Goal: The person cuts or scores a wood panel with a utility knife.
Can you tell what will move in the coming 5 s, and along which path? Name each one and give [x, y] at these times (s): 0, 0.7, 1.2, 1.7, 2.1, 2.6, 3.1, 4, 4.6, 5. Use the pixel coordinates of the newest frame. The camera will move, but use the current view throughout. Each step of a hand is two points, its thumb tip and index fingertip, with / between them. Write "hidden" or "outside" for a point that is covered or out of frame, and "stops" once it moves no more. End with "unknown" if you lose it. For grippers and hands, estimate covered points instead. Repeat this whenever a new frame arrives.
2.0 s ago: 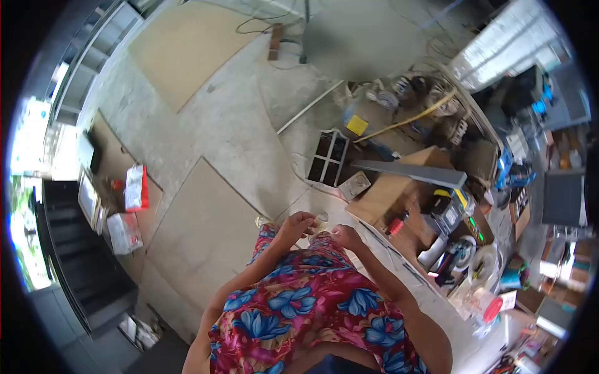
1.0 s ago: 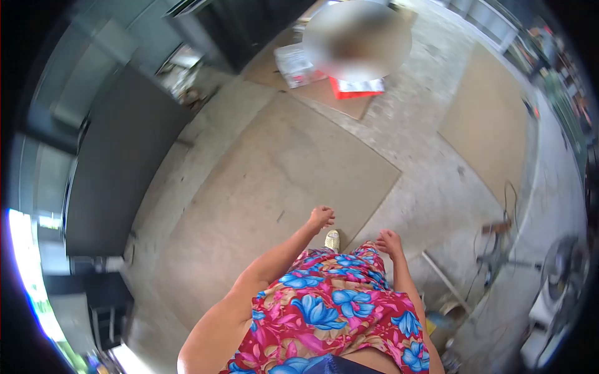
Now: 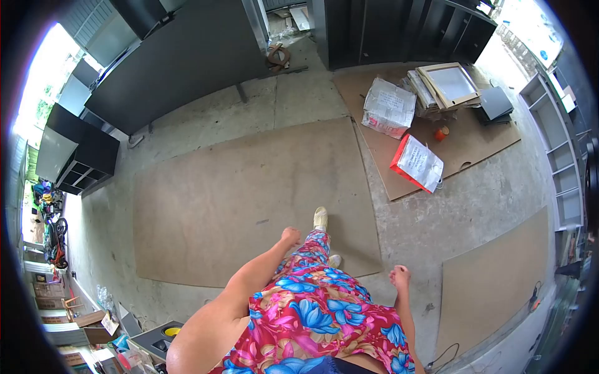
left hand: [299, 232]/[299, 233] [308, 163]/[309, 166] [349, 119]/[349, 122] [372, 127]/[370, 129] [414, 150]/[410, 151] [458, 166]/[453, 166] [465, 151]/[463, 152] [491, 132]/[490, 133] [510, 140]/[508, 140] [508, 126]/[506, 127]
right hand: [396, 267]/[395, 266] [394, 208]/[393, 211] [383, 128]/[382, 130] [399, 138]/[397, 141] [438, 168]/[436, 170] [476, 186]/[472, 187] [495, 171]/[492, 172] [511, 142]/[508, 143] [524, 152]/[521, 153] [525, 137]/[523, 139]

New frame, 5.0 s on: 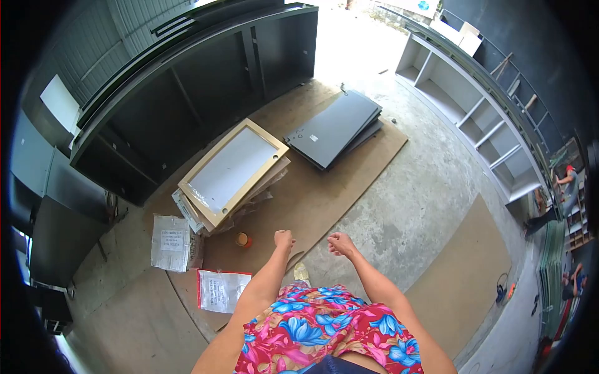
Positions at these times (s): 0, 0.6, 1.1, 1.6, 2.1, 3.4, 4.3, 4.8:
left hand: [289, 232]/[289, 232] [305, 181]/[307, 182] [369, 143]/[364, 145] [372, 121]/[371, 124] [374, 89]/[370, 91] [378, 59]/[377, 61] [360, 33]/[358, 35] [344, 28]/[342, 30]
right hand: [328, 239]/[328, 240] [338, 179]/[336, 181] [397, 141]/[396, 144] [403, 113]/[402, 116] [399, 86]/[399, 89] [398, 49]/[397, 52] [369, 29]/[368, 31] [356, 22]/[355, 24]

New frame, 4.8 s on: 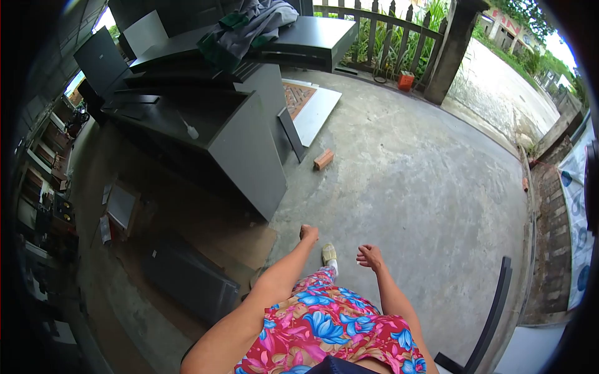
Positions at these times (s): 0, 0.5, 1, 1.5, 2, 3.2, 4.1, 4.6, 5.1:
left hand: [313, 230]/[310, 228] [322, 175]/[317, 175] [347, 140]/[340, 142] [355, 107]/[349, 109] [343, 98]/[337, 101] [339, 104]/[333, 107] [325, 97]/[319, 101] [317, 89]/[311, 93] [324, 79]/[320, 84]
right hand: [359, 247]/[359, 248] [360, 182]/[360, 185] [381, 139]/[380, 142] [380, 105]/[379, 109] [360, 90]/[359, 95] [357, 85]/[357, 89] [342, 81]/[342, 85] [336, 72]/[337, 76] [341, 59]/[341, 63]

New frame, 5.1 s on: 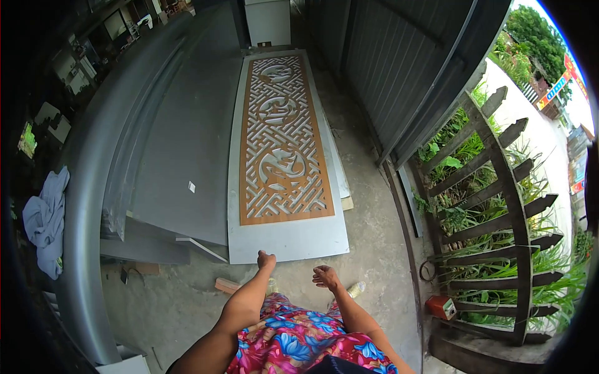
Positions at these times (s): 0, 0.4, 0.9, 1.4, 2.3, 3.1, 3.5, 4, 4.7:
left hand: [271, 257]/[263, 254] [355, 243]/[346, 239] [359, 233]/[350, 231] [363, 184]/[353, 186] [358, 145]/[350, 149] [335, 104]/[328, 108] [328, 95]/[322, 99] [327, 60]/[321, 61] [320, 49]/[315, 52]
right hand: [315, 269]/[314, 270] [400, 259]/[398, 260] [410, 246]/[407, 247] [413, 182]/[410, 185] [391, 120]/[390, 124] [371, 87]/[371, 91] [366, 77]/[367, 80] [356, 54]/[357, 56] [341, 39]/[342, 41]

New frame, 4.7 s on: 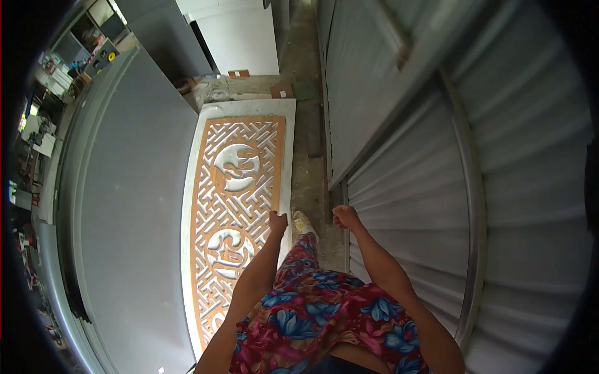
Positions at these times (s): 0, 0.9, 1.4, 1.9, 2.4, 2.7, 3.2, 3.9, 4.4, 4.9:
dark narrow plank: [314, 132] [314, 132] [314, 132] [314, 132] [314, 132] [316, 133] [312, 135] [312, 138] [314, 146] [311, 146]
left hand: [284, 214]/[276, 211] [281, 190]/[274, 184] [317, 189]/[315, 183] [321, 179]/[322, 173] [320, 178]/[321, 175] [318, 178]/[320, 173] [317, 176]/[319, 172] [319, 184]/[319, 182] [319, 180]/[319, 179] [303, 184]/[302, 182]
right hand: [334, 207]/[334, 211] [315, 160]/[316, 165] [307, 151]/[309, 155] [311, 155]/[313, 158] [310, 152]/[320, 148] [307, 151]/[320, 146] [303, 144]/[304, 148] [312, 136]/[307, 143] [310, 144]/[313, 155] [308, 144]/[314, 153]

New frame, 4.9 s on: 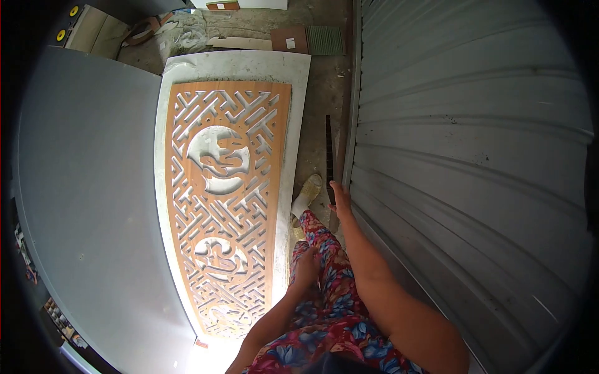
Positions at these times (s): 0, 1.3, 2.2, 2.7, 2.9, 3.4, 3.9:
dark narrow plank: [330, 159] [291, 185] [293, 205] [304, 175] [312, 154] [320, 125] [326, 115]
left hand: [319, 257]/[316, 249] [297, 238]/[285, 221] [288, 254]/[292, 242] [300, 219]/[301, 210] [306, 197]/[304, 189] [313, 156]/[308, 153] [317, 145]/[314, 141]
right hand: [332, 182]/[336, 185] [296, 257]/[321, 233] [311, 246]/[310, 241] [322, 218]/[317, 211] [323, 197]/[320, 192] [325, 160]/[324, 158] [330, 149]/[335, 149]

